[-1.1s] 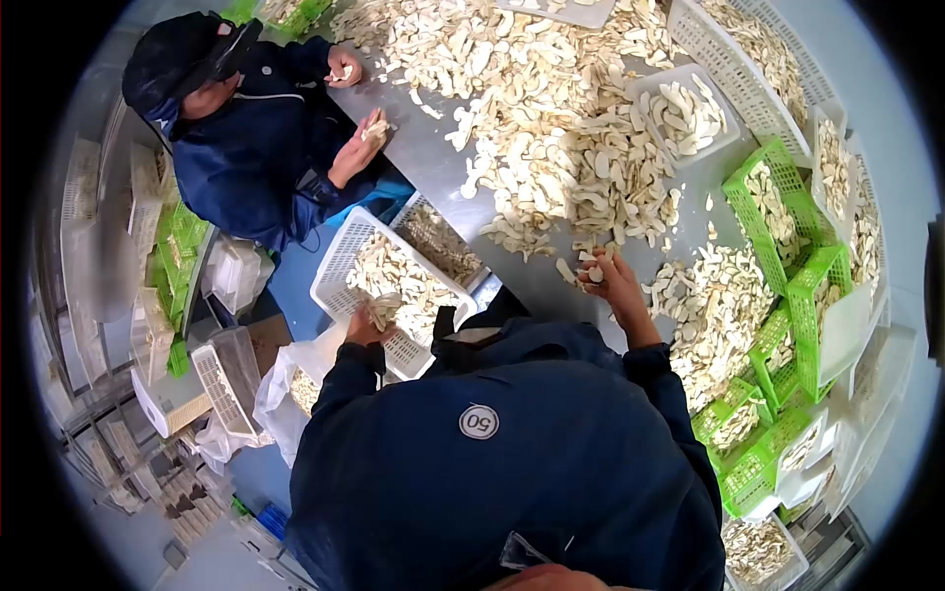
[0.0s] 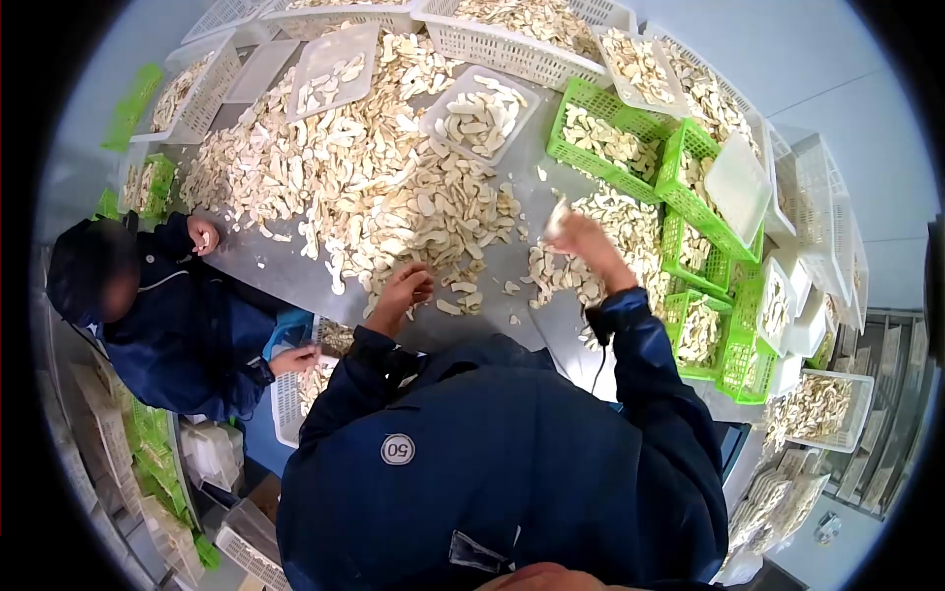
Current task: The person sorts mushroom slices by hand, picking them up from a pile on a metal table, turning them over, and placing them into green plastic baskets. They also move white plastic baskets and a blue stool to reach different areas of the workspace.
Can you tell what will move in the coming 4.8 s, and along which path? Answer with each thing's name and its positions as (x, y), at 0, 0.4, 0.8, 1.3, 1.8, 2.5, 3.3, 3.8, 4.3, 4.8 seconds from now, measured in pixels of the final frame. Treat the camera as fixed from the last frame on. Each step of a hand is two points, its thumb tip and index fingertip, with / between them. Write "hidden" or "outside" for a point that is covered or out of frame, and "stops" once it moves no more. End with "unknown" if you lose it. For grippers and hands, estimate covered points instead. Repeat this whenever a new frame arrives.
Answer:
small mushroom slice: hidden hidden hidden hidden hidden (522, 292) (549, 249) hidden hidden hidden
left hand: (423, 273)/(428, 269) (430, 268)/(433, 265) (450, 278)/(452, 279) (482, 304)/(481, 291) (464, 299)/(460, 290) (461, 294)/(458, 284) (456, 294)/(452, 286) (393, 315)/(383, 318) (441, 301)/(434, 298) (398, 335)/(383, 337)
right hand: (562, 223)/(554, 219) (539, 255)/(540, 247) (472, 334)/(461, 320) (539, 287)/(545, 280) (538, 281)/(536, 273) (520, 296)/(523, 291) (549, 257)/(551, 251) (530, 305)/(530, 299) (667, 302)/(664, 299) (500, 275)/(495, 264)

